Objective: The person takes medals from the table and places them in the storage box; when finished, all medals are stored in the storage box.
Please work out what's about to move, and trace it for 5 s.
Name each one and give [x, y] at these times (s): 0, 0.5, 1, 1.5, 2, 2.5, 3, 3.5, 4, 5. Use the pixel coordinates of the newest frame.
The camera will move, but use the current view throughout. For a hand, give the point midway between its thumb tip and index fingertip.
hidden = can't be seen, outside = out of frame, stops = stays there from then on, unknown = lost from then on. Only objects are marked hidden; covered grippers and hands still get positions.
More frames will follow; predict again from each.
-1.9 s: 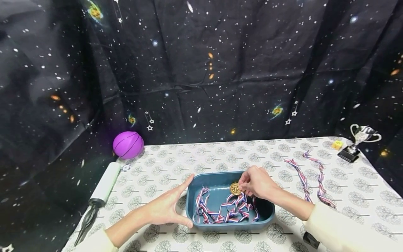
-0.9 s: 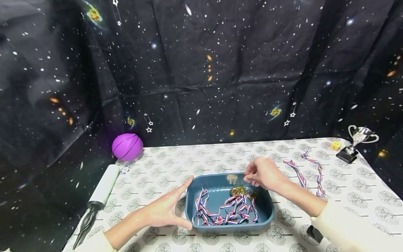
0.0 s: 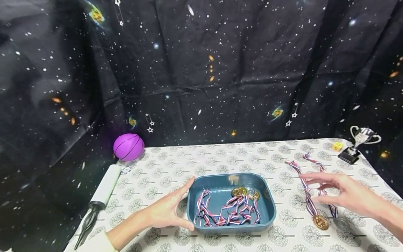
bronze medal with striped ribbon: [321, 223] [321, 223] [321, 222] [322, 222] [320, 224] [316, 198] [294, 156] [267, 137] [223, 156] [229, 219]
right hand: [301, 186] [317, 214] [314, 219] [313, 219] [310, 215] [308, 193] [288, 153] [259, 132] [217, 152] [222, 212]

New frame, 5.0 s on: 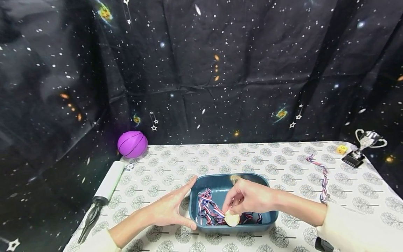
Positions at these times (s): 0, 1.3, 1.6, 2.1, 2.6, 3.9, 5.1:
bronze medal with striped ribbon: [232, 218] [235, 193] stops
right hand: [225, 211] [230, 185] [232, 183] [231, 183] [233, 182] [250, 166] [334, 208]

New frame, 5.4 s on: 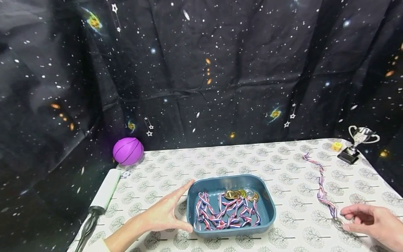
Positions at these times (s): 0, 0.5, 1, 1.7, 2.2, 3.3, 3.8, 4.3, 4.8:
silver medal with striped ribbon: [339, 225] [339, 225] [340, 225] [338, 216] [339, 188] [277, 119] [238, 128] [208, 145] [204, 182]
right hand: [337, 216] [331, 218] [331, 218] [335, 210] [336, 184] [273, 117] [235, 124] [207, 141] [202, 178]

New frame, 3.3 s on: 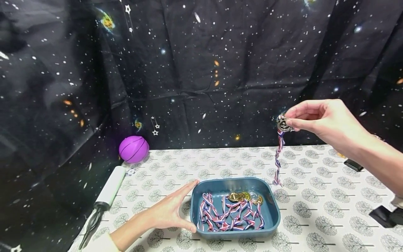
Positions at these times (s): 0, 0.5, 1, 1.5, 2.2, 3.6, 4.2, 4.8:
silver medal with striped ribbon: [285, 123] [245, 130] [215, 146] [209, 183] [244, 232] [238, 201] [232, 199] [233, 196]
right hand: [281, 120] [243, 126] [214, 142] [208, 178] [237, 223] [234, 194] [226, 191] [223, 185]

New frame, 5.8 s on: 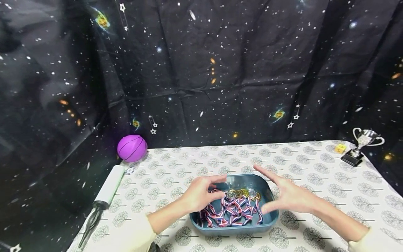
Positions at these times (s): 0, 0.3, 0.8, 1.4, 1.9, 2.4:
left hand: [223, 184] [227, 191] [227, 193] [220, 190] [219, 196] [219, 192]
right hand: [252, 184] [255, 197] stops

